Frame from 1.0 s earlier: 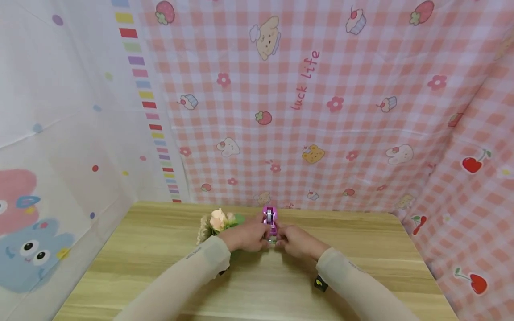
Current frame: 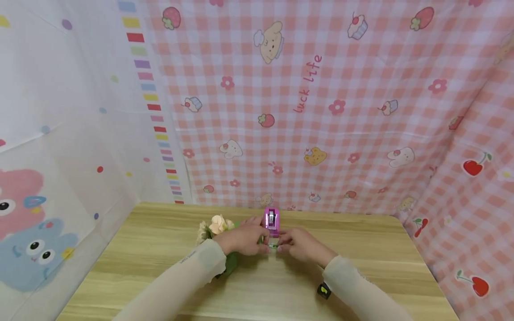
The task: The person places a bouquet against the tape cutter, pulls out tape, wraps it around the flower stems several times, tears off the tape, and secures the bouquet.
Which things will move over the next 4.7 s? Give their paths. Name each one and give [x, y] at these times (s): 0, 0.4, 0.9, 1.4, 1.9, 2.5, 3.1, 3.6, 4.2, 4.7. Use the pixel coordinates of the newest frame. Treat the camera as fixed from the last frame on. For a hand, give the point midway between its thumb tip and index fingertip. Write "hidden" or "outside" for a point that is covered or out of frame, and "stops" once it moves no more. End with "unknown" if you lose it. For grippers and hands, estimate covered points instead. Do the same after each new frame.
artificial flower bouquet with peach rose: [225, 233] [227, 233] [225, 239] [225, 239] [226, 238] [222, 237] [223, 235] [238, 200] [255, 175] [258, 163]
left hand: [266, 245] [266, 245] [266, 244] [268, 244] [268, 243] [266, 244] [265, 241] [279, 225] [267, 214] [270, 197]
right hand: [275, 244] [275, 244] [270, 234] [270, 234] [270, 237] [273, 235] [273, 244] [277, 227] [281, 215] [281, 212]

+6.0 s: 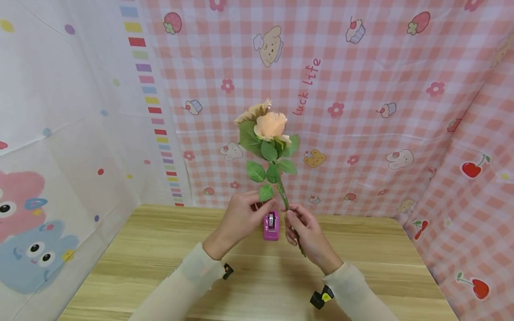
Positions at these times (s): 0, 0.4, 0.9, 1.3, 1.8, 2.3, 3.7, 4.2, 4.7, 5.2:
artificial flower bouquet with peach rose: [271, 158] [266, 158] [260, 158] [259, 159] [258, 156] [256, 157] [273, 166] [267, 165] [257, 170] [219, 198]
left hand: [273, 202] [273, 201] [272, 202] [273, 202] [273, 202] [274, 203] [276, 207] [272, 210] [258, 216] [216, 239]
right hand: [282, 209] [279, 210] [282, 212] [278, 210] [277, 211] [279, 209] [272, 216] [266, 222] [265, 224] [280, 229]

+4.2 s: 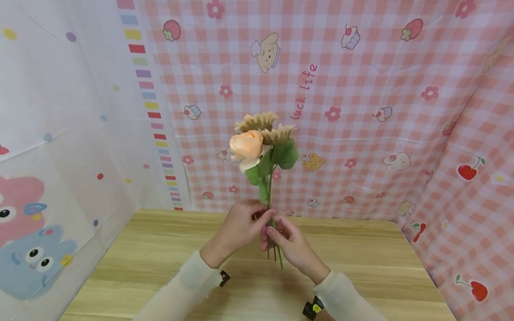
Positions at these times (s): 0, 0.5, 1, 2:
artificial flower bouquet with peach rose: [266, 169] [255, 173] [218, 202] [201, 232]
left hand: [271, 213] [257, 219] [215, 243] [196, 258]
right hand: [264, 225] [264, 227] [278, 232] [286, 235]

